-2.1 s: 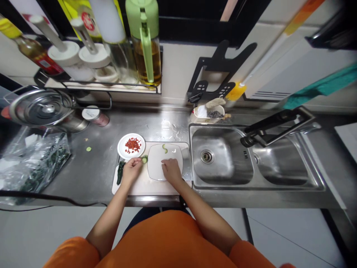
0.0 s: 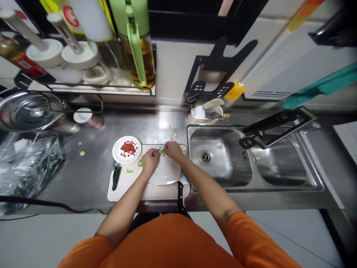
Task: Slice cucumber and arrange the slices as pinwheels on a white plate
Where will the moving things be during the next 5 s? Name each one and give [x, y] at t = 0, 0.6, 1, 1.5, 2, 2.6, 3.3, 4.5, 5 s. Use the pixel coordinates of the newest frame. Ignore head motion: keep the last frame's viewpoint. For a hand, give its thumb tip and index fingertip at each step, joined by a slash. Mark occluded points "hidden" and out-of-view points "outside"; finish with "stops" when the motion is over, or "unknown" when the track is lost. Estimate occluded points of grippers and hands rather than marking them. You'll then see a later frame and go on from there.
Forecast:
thin cucumber slice: hidden hidden hidden hidden hidden hidden [138, 164] [164, 165] [172, 163]
left hand: [158, 153]/[159, 151] [158, 154]/[159, 151] [158, 153]/[159, 151] [157, 153]/[160, 153] [155, 153]/[157, 152] [138, 166]/[137, 164] [137, 166]/[138, 165] [164, 168]/[162, 163] [168, 165]/[171, 165]
right hand: [167, 148]/[165, 150] [166, 148]/[165, 150] [166, 148]/[165, 148] [165, 148]/[165, 150] [169, 149]/[167, 152] [167, 174]/[165, 176] [165, 177]/[164, 179] [166, 164]/[166, 164] [176, 162]/[175, 162]

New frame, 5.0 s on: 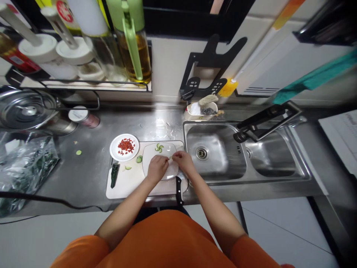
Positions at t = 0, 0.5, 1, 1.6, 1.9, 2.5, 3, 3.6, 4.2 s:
thin cucumber slice: hidden hidden hidden hidden hidden hidden hidden [138, 160] [145, 161]
left hand: [166, 161]/[168, 160] [172, 163]/[172, 162] [171, 168]/[172, 162] [172, 168]/[173, 162] [172, 168]/[173, 161] [170, 168]/[172, 161] [149, 171]/[147, 162] [137, 162]/[134, 161] [144, 163]/[142, 164]
right hand: [173, 157]/[173, 158] [176, 155]/[175, 157] [177, 164]/[176, 158] [178, 165]/[175, 157] [178, 165]/[176, 156] [178, 164]/[177, 157] [179, 167]/[178, 163] [180, 168]/[179, 164] [177, 167]/[174, 162]

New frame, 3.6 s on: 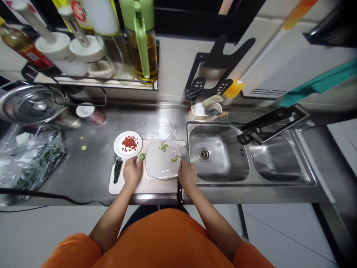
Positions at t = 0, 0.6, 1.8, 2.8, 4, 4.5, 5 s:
thin cucumber slice: [141, 158] [148, 159] [175, 166] [176, 159] stops
left hand: [140, 160]/[137, 158] [147, 160]/[145, 161] [173, 166]/[172, 163] [172, 157]/[175, 157] [172, 156]/[174, 156] [146, 157]/[146, 155] [142, 158]/[140, 156]
right hand: [182, 167]/[181, 163] [179, 166]/[177, 161] [177, 169]/[175, 171] [180, 160]/[180, 162] [180, 160]/[180, 161] [184, 167]/[183, 169] [172, 174]/[173, 176]

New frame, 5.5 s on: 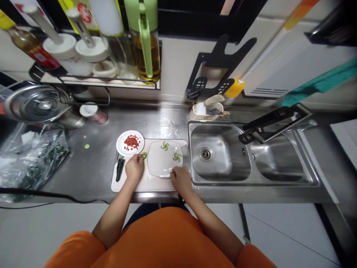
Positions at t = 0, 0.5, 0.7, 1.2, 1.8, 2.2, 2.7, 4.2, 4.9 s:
thin cucumber slice: [143, 156] [150, 161] [161, 164] [165, 166] [166, 171] stops
left hand: [142, 157]/[141, 157] [149, 161]/[147, 161] [160, 165]/[158, 165] [164, 161]/[163, 164] [162, 168]/[164, 167] [162, 168]/[164, 169] [162, 167]/[164, 166] [142, 158]/[140, 156] [140, 158]/[140, 158]
right hand: [172, 172]/[173, 175] [168, 168]/[166, 166] [165, 164]/[162, 162] [167, 166]/[166, 167] [169, 172]/[167, 175] [168, 171]/[169, 173] [169, 179]/[165, 176] stops

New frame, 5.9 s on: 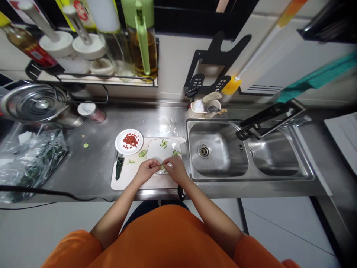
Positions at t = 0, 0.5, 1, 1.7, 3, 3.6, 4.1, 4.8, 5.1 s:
thin cucumber slice: hidden hidden hidden hidden hidden hidden hidden [141, 155] [151, 156]
left hand: [162, 166]/[160, 166] [163, 161]/[165, 164] [160, 167]/[160, 165] [160, 169]/[162, 169] [157, 167]/[160, 169] [141, 158]/[140, 154] [140, 157]/[140, 152] [138, 157]/[140, 156] [147, 158]/[148, 158]
right hand: [164, 164]/[163, 163] [165, 163]/[164, 164] [167, 163]/[164, 164] [167, 163]/[166, 166] [168, 163]/[167, 165] [170, 170]/[169, 172] [170, 171]/[169, 173] [170, 171]/[169, 173] [161, 162]/[159, 159]

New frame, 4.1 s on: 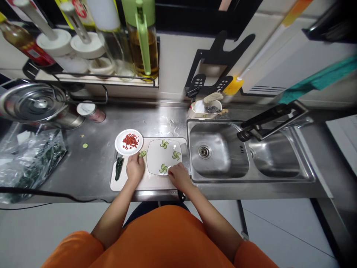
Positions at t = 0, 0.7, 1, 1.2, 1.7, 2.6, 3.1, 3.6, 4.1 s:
thin cucumber slice: hidden [140, 156] [151, 158] [156, 160] [162, 162] [153, 154] stops
left hand: [140, 157]/[140, 153] [138, 157]/[140, 157] [147, 159]/[148, 159] [154, 161]/[154, 162] [159, 160]/[162, 163] [149, 154]/[150, 151] [149, 155]/[149, 151] [154, 166]/[153, 157] [154, 167]/[153, 157]
right hand: [170, 173]/[169, 175] [170, 173]/[169, 175] [161, 164]/[159, 160] [157, 159]/[156, 158] [158, 163]/[157, 165] [156, 153]/[156, 153] [155, 152]/[155, 153] [158, 161]/[156, 157] [158, 162]/[154, 156]

